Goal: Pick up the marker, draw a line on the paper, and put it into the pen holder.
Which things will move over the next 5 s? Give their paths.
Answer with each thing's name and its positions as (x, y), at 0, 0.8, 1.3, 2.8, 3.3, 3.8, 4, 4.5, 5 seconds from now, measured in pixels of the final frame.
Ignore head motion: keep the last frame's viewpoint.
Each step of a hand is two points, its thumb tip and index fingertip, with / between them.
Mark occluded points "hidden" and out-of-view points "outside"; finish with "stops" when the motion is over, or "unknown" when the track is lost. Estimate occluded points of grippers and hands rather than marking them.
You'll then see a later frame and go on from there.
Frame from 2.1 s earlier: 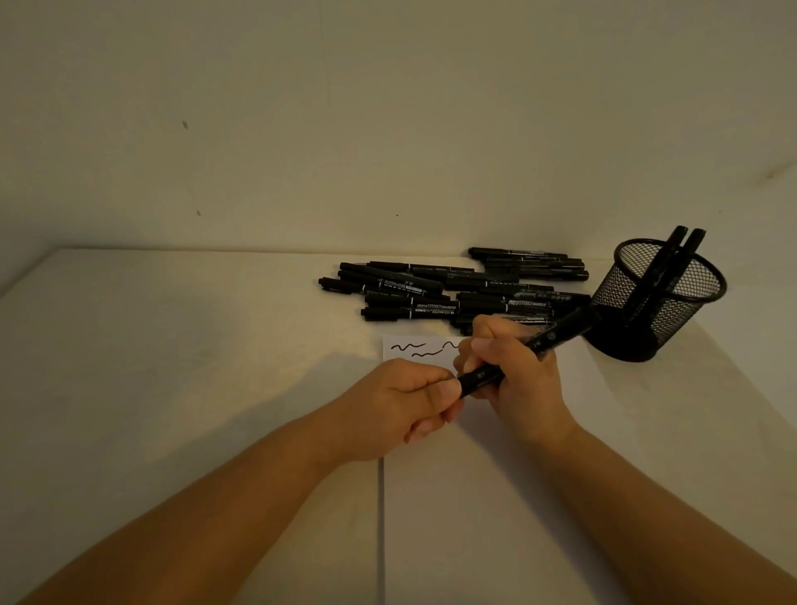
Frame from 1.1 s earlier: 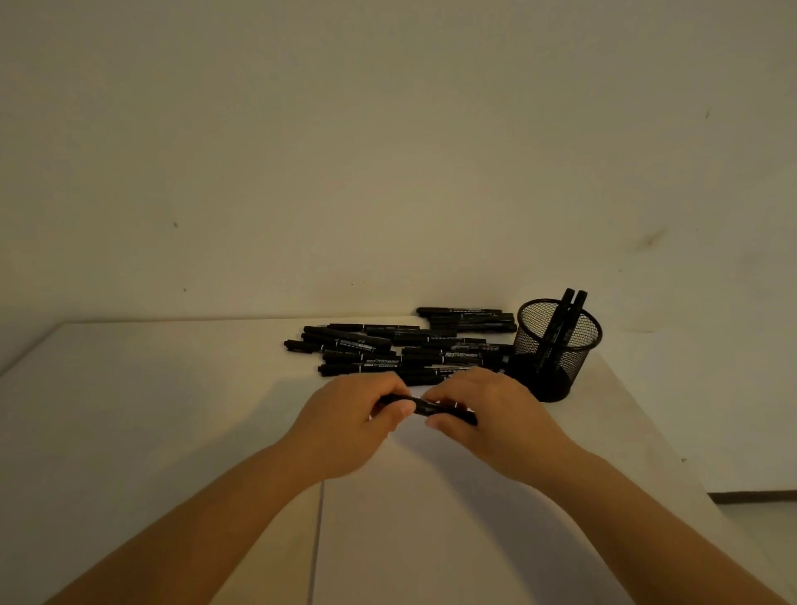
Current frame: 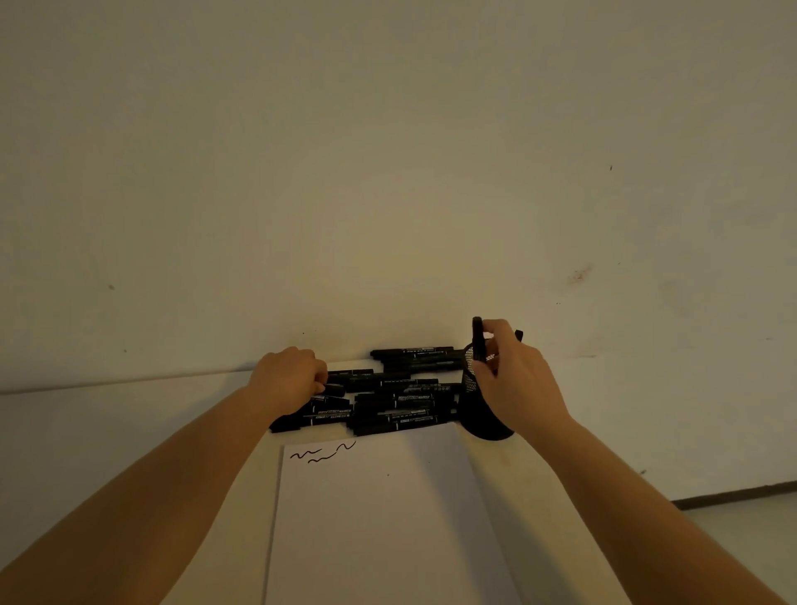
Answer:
black marker: hidden (334, 361) (358, 442) (434, 431) (418, 419) (412, 420) (426, 414) (408, 441) (388, 477)
left hand: (324, 379)/(324, 375) (353, 352)/(356, 346) (362, 446)/(367, 442) (297, 457)/(305, 487) (357, 488)/(358, 498) (359, 490)/(361, 493) (360, 491)/(354, 506) (356, 486)/(351, 504) (359, 493)/(356, 506)
right hand: (475, 355)/(475, 326) (447, 363)/(453, 327) (374, 414)/(364, 426) (406, 422)/(408, 443) (399, 416)/(394, 421) (392, 421)/(389, 428) (408, 409)/(406, 409) (405, 423)/(385, 444) (376, 445)/(370, 481)

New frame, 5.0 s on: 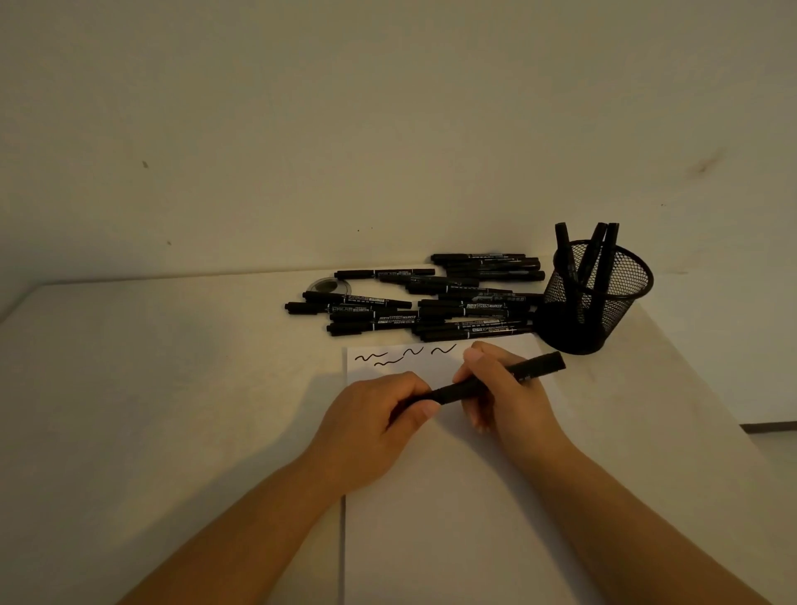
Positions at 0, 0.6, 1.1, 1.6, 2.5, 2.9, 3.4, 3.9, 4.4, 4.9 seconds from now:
black marker: (483, 383) (512, 395) (498, 373) (468, 348) (600, 258) (594, 262) (586, 266) (577, 272) stops
black marker: (453, 288) (453, 288) (453, 288) (453, 288) (453, 288) (466, 299) (462, 297) (491, 400) (526, 344) (437, 343)
left hand: (438, 398)/(437, 411) (452, 408)/(449, 425) (444, 393)/(455, 413) (464, 347)/(443, 342) (465, 291)/(460, 283) (474, 298)/(462, 285) (457, 310)/(460, 307) (438, 443)/(417, 439) (355, 397)/(371, 415) (371, 415)/(382, 425)
right hand: (460, 349)/(454, 386) (479, 375)/(476, 406) (464, 348)/(461, 384) (469, 362)/(468, 335) (599, 252)/(606, 209) (596, 261)/(602, 220) (496, 324)/(498, 327) (468, 383)/(458, 426) (486, 359)/(480, 351) (403, 355)/(395, 357)

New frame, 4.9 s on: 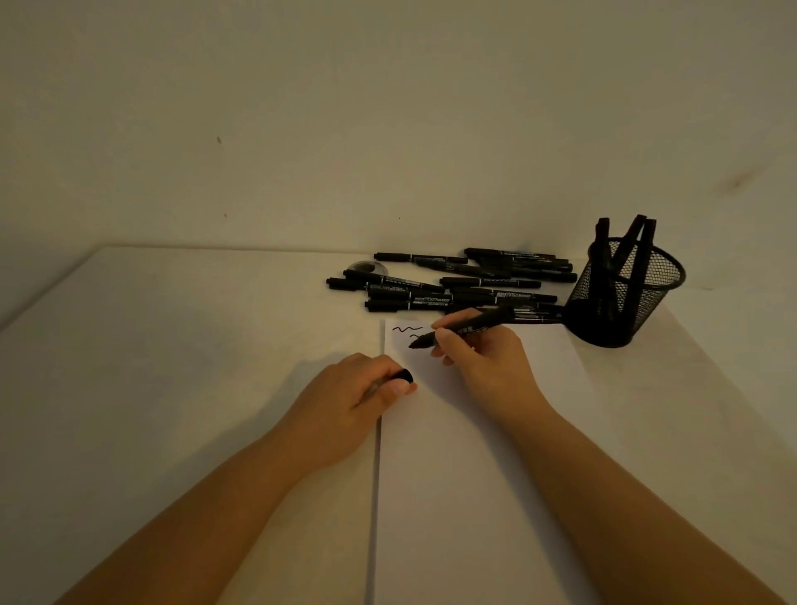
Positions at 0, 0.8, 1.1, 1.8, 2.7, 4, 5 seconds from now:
black marker: (466, 327) (488, 323) (474, 333) (473, 359) (482, 371) (671, 238) (617, 266)
black marker: (458, 267) (458, 267) (458, 267) (458, 267) (458, 267) (480, 270) (520, 229)
left hand: (407, 374)/(414, 387) (404, 375)/(409, 377) (407, 379)/(413, 376) (428, 378)/(424, 381) (416, 379)/(434, 406) (487, 244)/(492, 247) (508, 244)/(511, 237)
right hand: (438, 327)/(431, 327) (468, 318)/(457, 320) (448, 327)/(439, 335) (447, 330)/(441, 362) (429, 354)/(434, 386) (653, 251)/(717, 172) (584, 264)/(587, 248)

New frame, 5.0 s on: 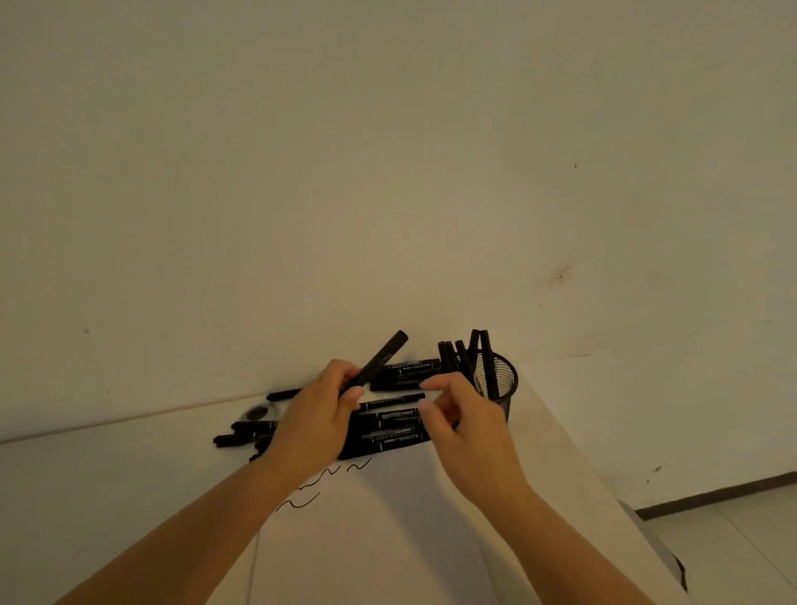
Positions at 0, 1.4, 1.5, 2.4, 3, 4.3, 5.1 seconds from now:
black marker: (372, 365) (357, 450) (372, 455) (384, 451) (325, 509) (332, 550) (353, 490)
left hand: (362, 384)/(365, 375) (277, 509)/(290, 520) (273, 510)/(286, 520) (281, 515)/(290, 522) (291, 535)/(299, 532) (298, 562)/(290, 602) (342, 481)/(304, 515)
right hand: (418, 400)/(415, 387) (336, 453)/(329, 458) (353, 453)/(348, 455) (374, 443)/(365, 446) (325, 489)/(309, 509) (311, 530)/(310, 565) (359, 496)/(362, 469)

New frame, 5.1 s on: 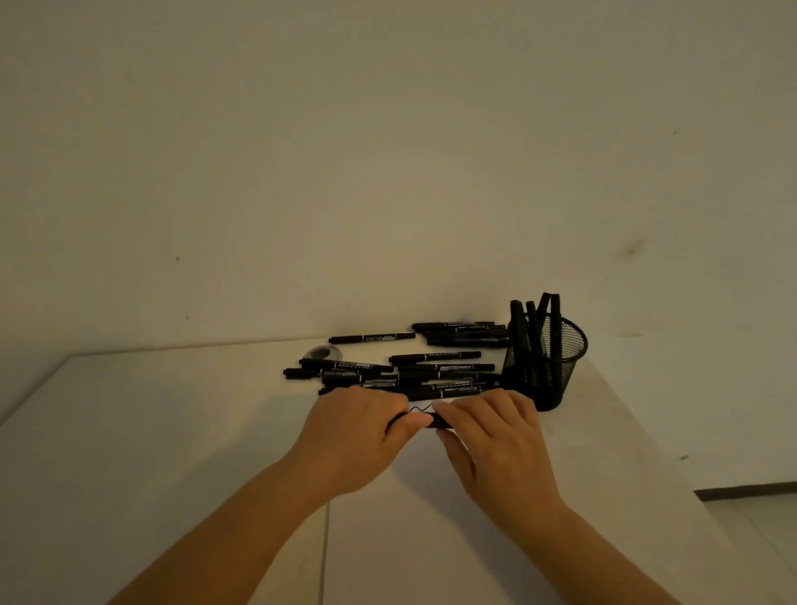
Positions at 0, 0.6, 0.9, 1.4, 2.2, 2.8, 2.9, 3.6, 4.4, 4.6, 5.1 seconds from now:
black marker: (442, 419) (563, 289) (549, 305) (546, 331) hidden hidden hidden (531, 345) stops
black marker: (468, 341) (468, 341) (468, 341) (468, 341) (458, 343) (452, 400) (451, 436) (449, 467) (513, 424) (502, 426) (467, 396)
left hand: (430, 411)/(391, 438) (423, 323)/(421, 325) (430, 328)/(428, 330) (458, 348)/(453, 339) (446, 343)/(436, 339) (414, 415)/(419, 419) (416, 444)/(420, 447) (406, 485)/(401, 523) (353, 426)/(361, 466) (377, 447)/(379, 487) (405, 463)/(396, 486)
right hand: (438, 428)/(437, 407) (550, 295)/(555, 273) (537, 311)/(548, 271) (535, 333)/(538, 291) (536, 330)/(539, 296) (438, 406)/(432, 408) (438, 412)/(424, 435) (436, 436)/(420, 467) (505, 396)/(482, 414) (494, 397)/(472, 416) (455, 388)/(451, 394)

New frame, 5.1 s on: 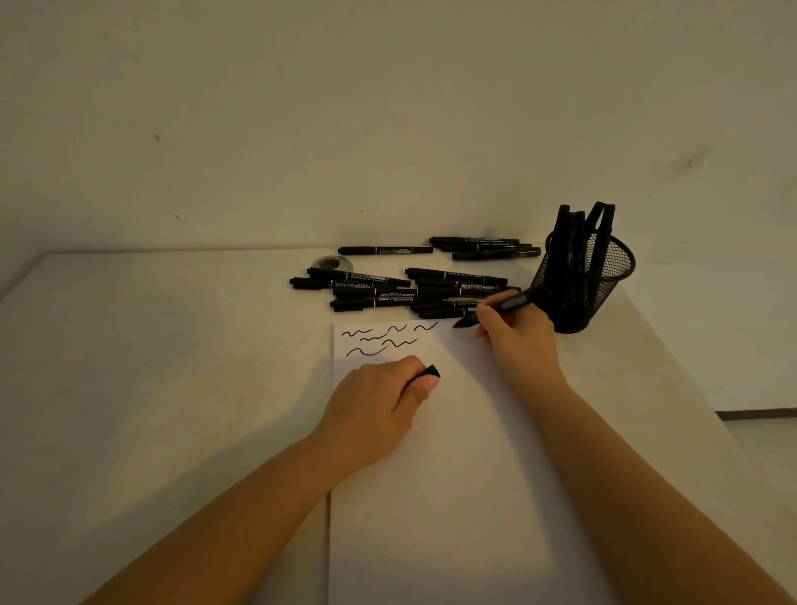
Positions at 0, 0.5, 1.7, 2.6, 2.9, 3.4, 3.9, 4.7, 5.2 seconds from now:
black marker: (498, 308) (516, 306) (480, 357) (499, 370) (502, 369) (477, 334) (497, 295) (608, 231) (590, 234)
left hand: (431, 372)/(419, 394) (432, 370)/(420, 391) (437, 380)/(433, 386) (450, 389)/(436, 413) (447, 388)/(440, 422) (429, 362)/(438, 399) (473, 307)/(464, 343) (455, 225)/(455, 223) (465, 238)/(460, 234)
right hand: (482, 300)/(476, 307) (499, 303)/(493, 305) (465, 338)/(461, 361) (471, 354)/(467, 384) (468, 354)/(464, 383) (464, 322)/(448, 352) (474, 317)/(471, 293) (598, 232)/(603, 212) (592, 240)/(589, 195)

